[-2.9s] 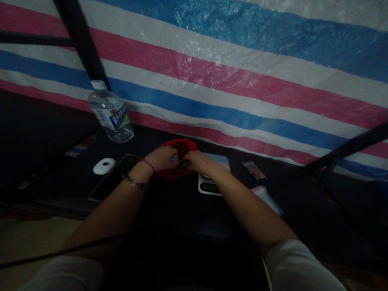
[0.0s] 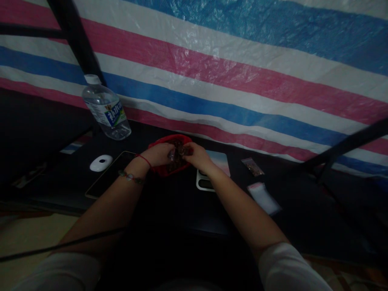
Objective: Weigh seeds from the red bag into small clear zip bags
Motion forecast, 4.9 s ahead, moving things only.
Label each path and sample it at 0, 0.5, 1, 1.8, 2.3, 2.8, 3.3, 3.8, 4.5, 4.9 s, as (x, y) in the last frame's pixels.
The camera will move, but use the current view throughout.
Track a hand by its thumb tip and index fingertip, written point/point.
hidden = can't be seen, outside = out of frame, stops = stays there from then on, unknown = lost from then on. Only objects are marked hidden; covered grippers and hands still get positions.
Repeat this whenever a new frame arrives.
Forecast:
small clear zip bag: (172, 154) (172, 154) (170, 146) (173, 148) (174, 144) (186, 154) (203, 174) (209, 160) (206, 169) (202, 178)
small clear scoop cup: (186, 151) (190, 151) (188, 155) (186, 154) (200, 150) (219, 162) stops
left hand: (172, 160)/(172, 158) (174, 158)/(174, 156) (175, 151)/(176, 149) (183, 150)/(183, 148) (183, 148)/(181, 142) (194, 162)/(194, 148) (207, 177)/(209, 166) (204, 165)/(203, 143) (205, 181)/(210, 154) (207, 190)/(211, 169)
right hand: (185, 157)/(183, 147) (186, 158)/(186, 148) (184, 161)/(185, 152) (182, 160)/(184, 151) (196, 156)/(197, 147) (215, 164)/(219, 156) (206, 173)/(202, 178) (219, 168)/(211, 163) (208, 177)/(204, 167) (203, 181)/(202, 180)

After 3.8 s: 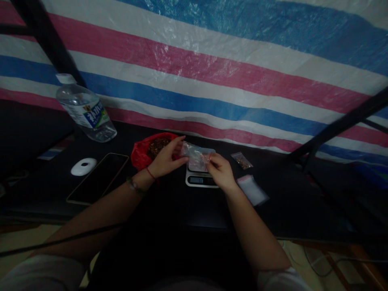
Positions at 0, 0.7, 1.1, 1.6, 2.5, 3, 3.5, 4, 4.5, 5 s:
small clear zip bag: (195, 157) (193, 166) (189, 174) (185, 165) (193, 163) (191, 163) (156, 140) (156, 147) (158, 148) (152, 139)
small clear scoop cup: (205, 158) (205, 158) (205, 158) (205, 158) (205, 160) (206, 159) (183, 152) (169, 147) (165, 151) (170, 149)
left hand: (190, 161)/(189, 140) (193, 177)/(197, 151) (195, 187)/(198, 165) (193, 174)/(192, 157) (198, 174)/(195, 159) (197, 172)/(195, 160) (166, 144)/(159, 139) (161, 153)/(160, 148) (164, 152)/(161, 149) (154, 143)/(157, 136)
right hand: (205, 163)/(198, 160) (196, 173)/(192, 164) (191, 178)/(190, 177) (208, 157)/(210, 150) (198, 168)/(201, 157) (201, 165)/(202, 150) (184, 157)/(178, 147) (175, 148)/(168, 148) (168, 155)/(161, 152) (169, 154)/(167, 147)

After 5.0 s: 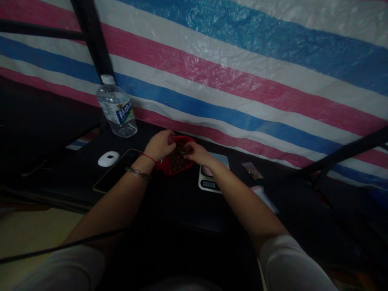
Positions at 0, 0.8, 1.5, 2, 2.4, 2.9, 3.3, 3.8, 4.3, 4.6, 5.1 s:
small clear zip bag: (171, 140) (176, 146) (174, 141) (176, 141) (201, 162) (211, 177) (208, 172) (208, 171) (209, 170) (209, 170) (207, 179)
small clear scoop cup: (187, 150) (183, 149) (189, 149) (218, 162) stops
left hand: (173, 144)/(176, 138) (179, 151)/(185, 145) (179, 145)/(181, 133) (184, 143)/(179, 127) (208, 170)/(210, 147) (214, 190)/(224, 162) (204, 175)/(203, 174) (203, 177)/(208, 163) (205, 177)/(210, 156) (206, 175)/(210, 155) (209, 201)/(218, 170)
right hand: (185, 156)/(183, 148) (181, 154)/(178, 150) (187, 156)/(185, 147) (215, 165)/(215, 155) (222, 165)/(223, 158) (212, 179)/(210, 183) (213, 178)/(207, 177) (214, 180)/(209, 169) (215, 178)/(211, 168) (215, 179)/(211, 166) (208, 185)/(205, 182)

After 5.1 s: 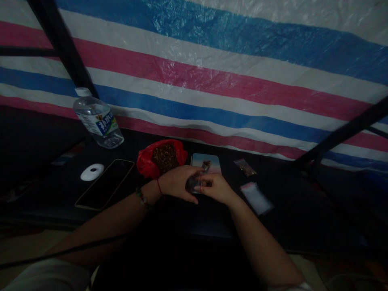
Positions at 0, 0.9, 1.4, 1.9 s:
small clear zip bag: (195, 182) (184, 167) stops
left hand: (197, 205)/(205, 172) (191, 165)/(193, 159) (192, 166)/(192, 162) (193, 168)/(193, 163)
right hand: (196, 189)/(193, 185) (205, 169)/(207, 160) (210, 168)/(209, 161) (210, 167)/(208, 160)

